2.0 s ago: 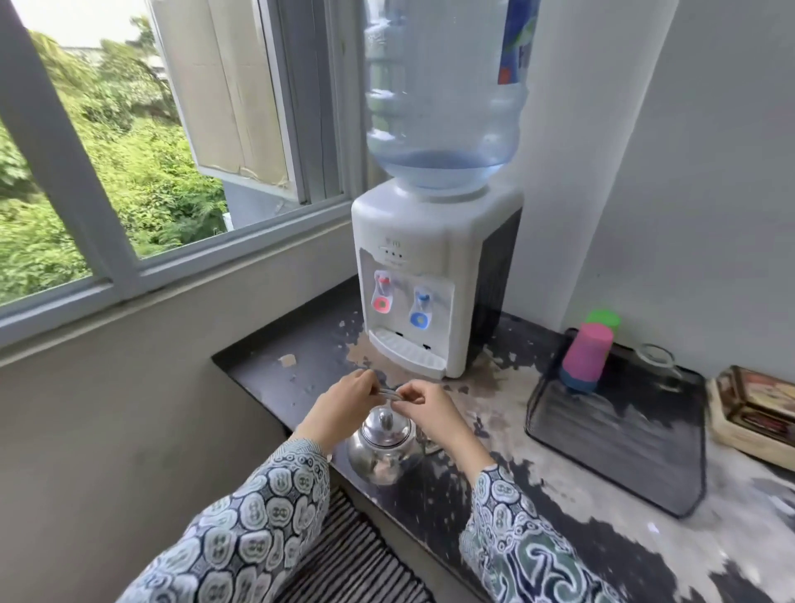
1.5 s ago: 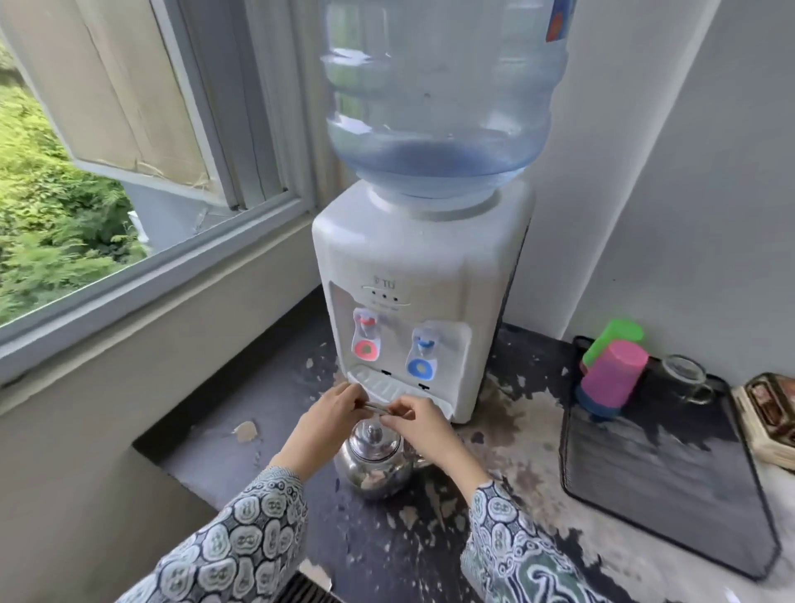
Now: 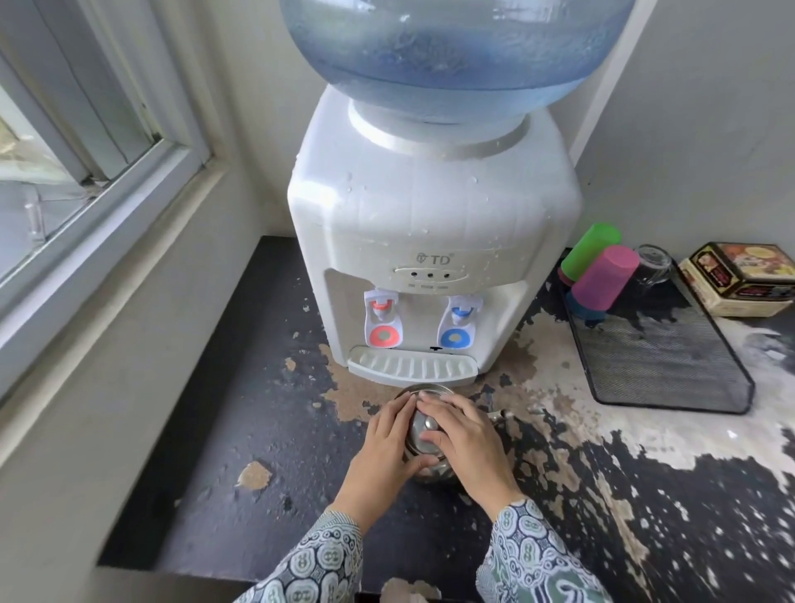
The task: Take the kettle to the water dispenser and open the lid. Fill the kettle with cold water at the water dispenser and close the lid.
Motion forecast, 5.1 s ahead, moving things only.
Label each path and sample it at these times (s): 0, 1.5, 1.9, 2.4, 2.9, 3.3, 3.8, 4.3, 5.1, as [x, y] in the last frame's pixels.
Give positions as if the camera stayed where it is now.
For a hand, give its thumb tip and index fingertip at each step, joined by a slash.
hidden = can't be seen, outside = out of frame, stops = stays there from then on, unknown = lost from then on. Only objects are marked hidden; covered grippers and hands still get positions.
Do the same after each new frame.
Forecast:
stainless steel kettle: [425, 438] [435, 442] [440, 441] [430, 440] [430, 441] [442, 445] [434, 437] [452, 416] [450, 380]
steel kettle lid with knob: [426, 426] [527, 429] [551, 429] stops
left hand: [444, 456]/[419, 387] [441, 461]/[419, 394] [464, 483]/[410, 399] [409, 464]/[385, 404] [454, 478]/[390, 402] [432, 459]/[397, 417] [380, 460]/[394, 387] [408, 427]/[398, 391] [410, 379]/[395, 360]
right hand: [423, 442]/[422, 402] [514, 428]/[521, 423] [464, 387]/[456, 372] [456, 417]/[463, 412] [419, 403]/[406, 386] [454, 414]/[468, 404] [453, 429]/[456, 401] [478, 391]/[475, 376] [467, 342]/[469, 336]

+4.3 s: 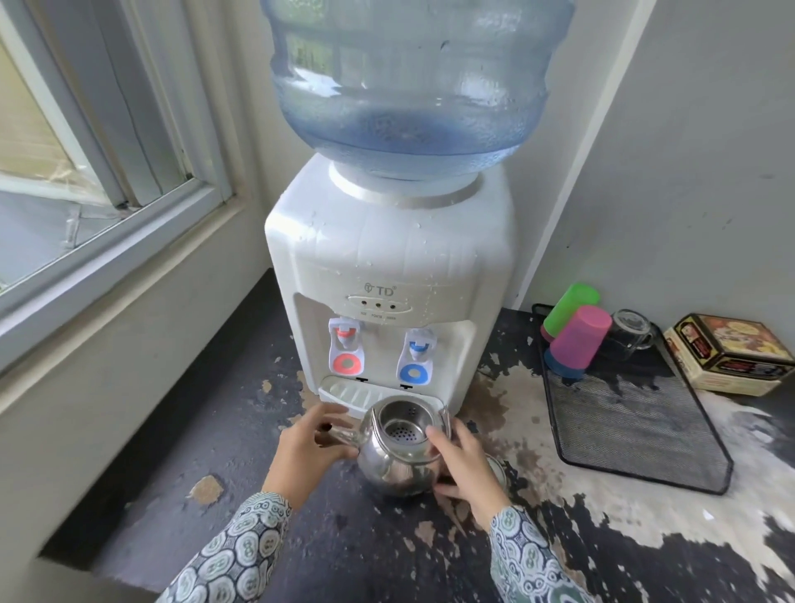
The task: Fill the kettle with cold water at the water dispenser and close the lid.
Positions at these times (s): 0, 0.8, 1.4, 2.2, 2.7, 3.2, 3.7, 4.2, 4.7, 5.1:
stainless steel kettle: [400, 449] [404, 414] stops
left hand: [355, 455]/[350, 417] [367, 409]/[355, 388] [362, 405]/[349, 382] [379, 408]/[332, 378] [414, 421]/[327, 378] [409, 424]/[329, 379] [413, 421]/[329, 377] [408, 425]/[328, 378] [420, 423]/[330, 380] [418, 421]/[331, 379]
right hand: [428, 426]/[431, 414] [423, 377]/[428, 373] [447, 355]/[428, 393] [403, 430]/[413, 405] [409, 429]/[419, 401] [419, 431]/[431, 397] [411, 447]/[437, 388] [411, 444]/[445, 383] [414, 429]/[442, 379] [445, 359]/[445, 383]

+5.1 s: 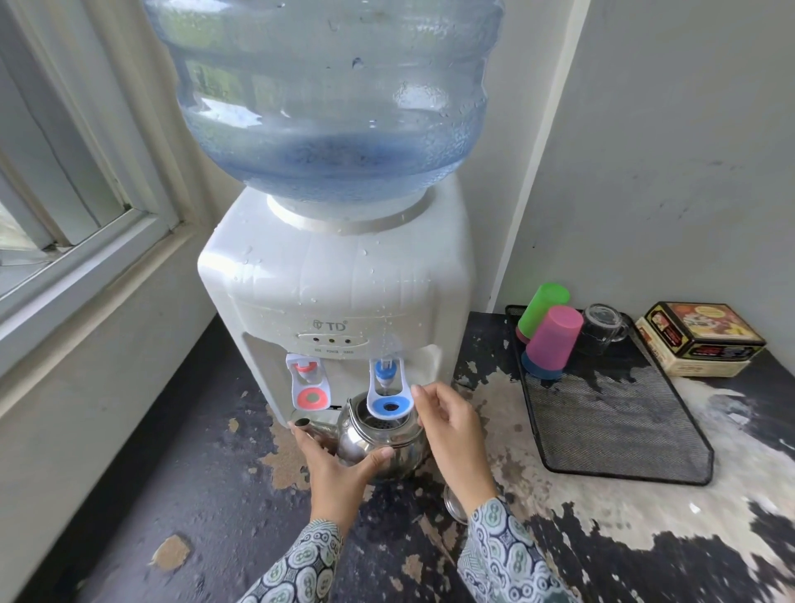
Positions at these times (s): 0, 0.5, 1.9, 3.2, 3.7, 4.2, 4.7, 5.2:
stainless steel kettle: [380, 440] [380, 439] [381, 479] [384, 513] [377, 515] [383, 519] [387, 521] [381, 521]
steel kettle lid with knob: [457, 502] [457, 502] [457, 502] [433, 468] [385, 518] [384, 533] [380, 544] [363, 560]
left hand: [391, 453]/[296, 416] [392, 454]/[297, 414] [390, 530]/[309, 485] [319, 530]/[320, 519] [323, 530]/[322, 522] [348, 509]/[366, 462] [344, 501]/[376, 462] [347, 479]/[375, 470]
right hand: [411, 389]/[413, 415] [399, 399]/[402, 411] [402, 487]/[418, 465] [428, 458]/[426, 435] [378, 521]/[374, 494] [380, 511]/[372, 476] [379, 515]/[373, 475] [388, 572]/[370, 481]

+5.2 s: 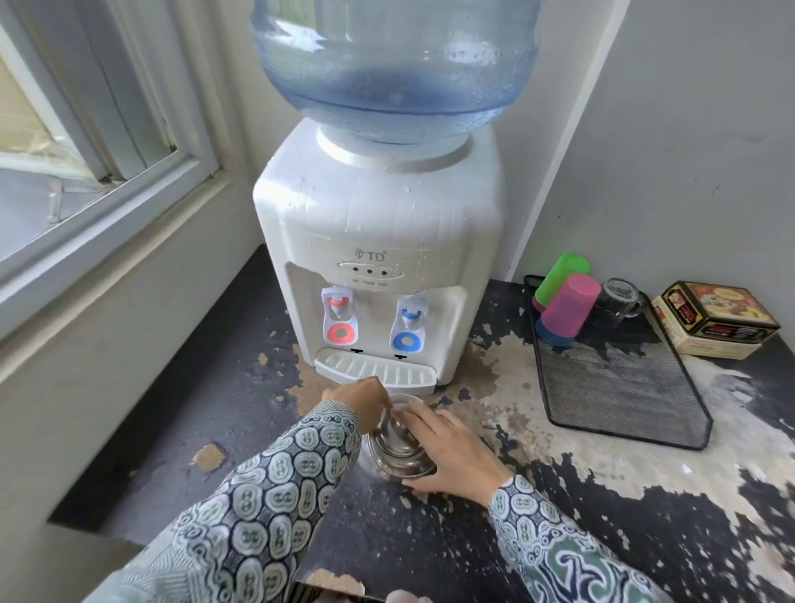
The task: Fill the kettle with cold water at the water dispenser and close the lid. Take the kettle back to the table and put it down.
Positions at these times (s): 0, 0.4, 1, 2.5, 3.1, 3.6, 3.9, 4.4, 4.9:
left hand: [369, 407]/[394, 404] [363, 424]/[387, 403] [368, 428]/[383, 416] unknown
right hand: [402, 484]/[390, 408] [396, 413]/[412, 421] [387, 428]/[397, 435] unknown

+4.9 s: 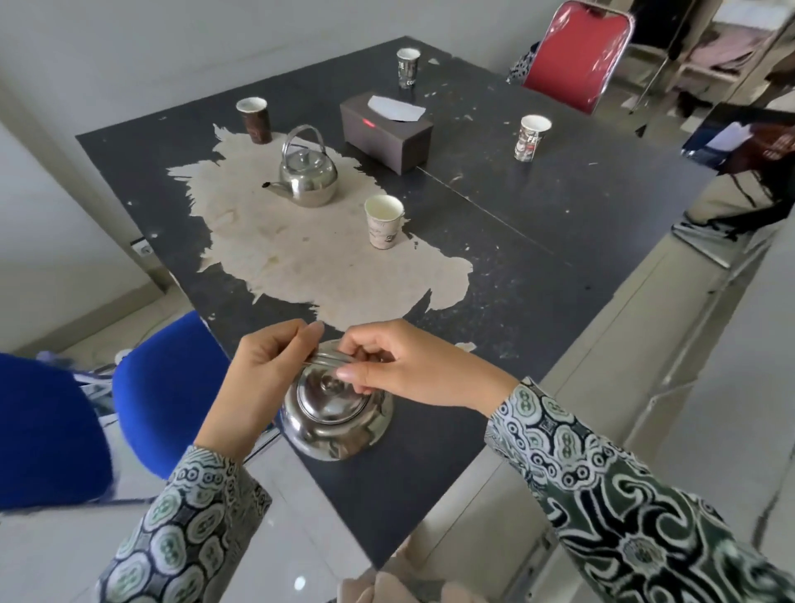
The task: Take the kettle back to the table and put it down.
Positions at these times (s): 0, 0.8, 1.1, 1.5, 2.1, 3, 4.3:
stainless steel kettle: [335, 408] [560, 228] [566, 171] [554, 110] [524, 51] [483, 86] [467, 85]
steel kettle lid with knob: [332, 390] [555, 218] [562, 161] [549, 97] [519, 38] hidden [464, 76]
left hand: [327, 318]/[311, 366] [540, 177]/[526, 211] [543, 130]/[533, 156] [533, 63]/[534, 78] [508, 30]/[497, 17] [489, 102]/[460, 96] [473, 104]/[447, 93]
right hand: [342, 367]/[348, 374] [560, 191]/[563, 205] [564, 137]/[575, 144] [547, 70]/[554, 77] [517, 14]/[523, 15] [477, 64]/[472, 66] [480, 97]/[461, 78]

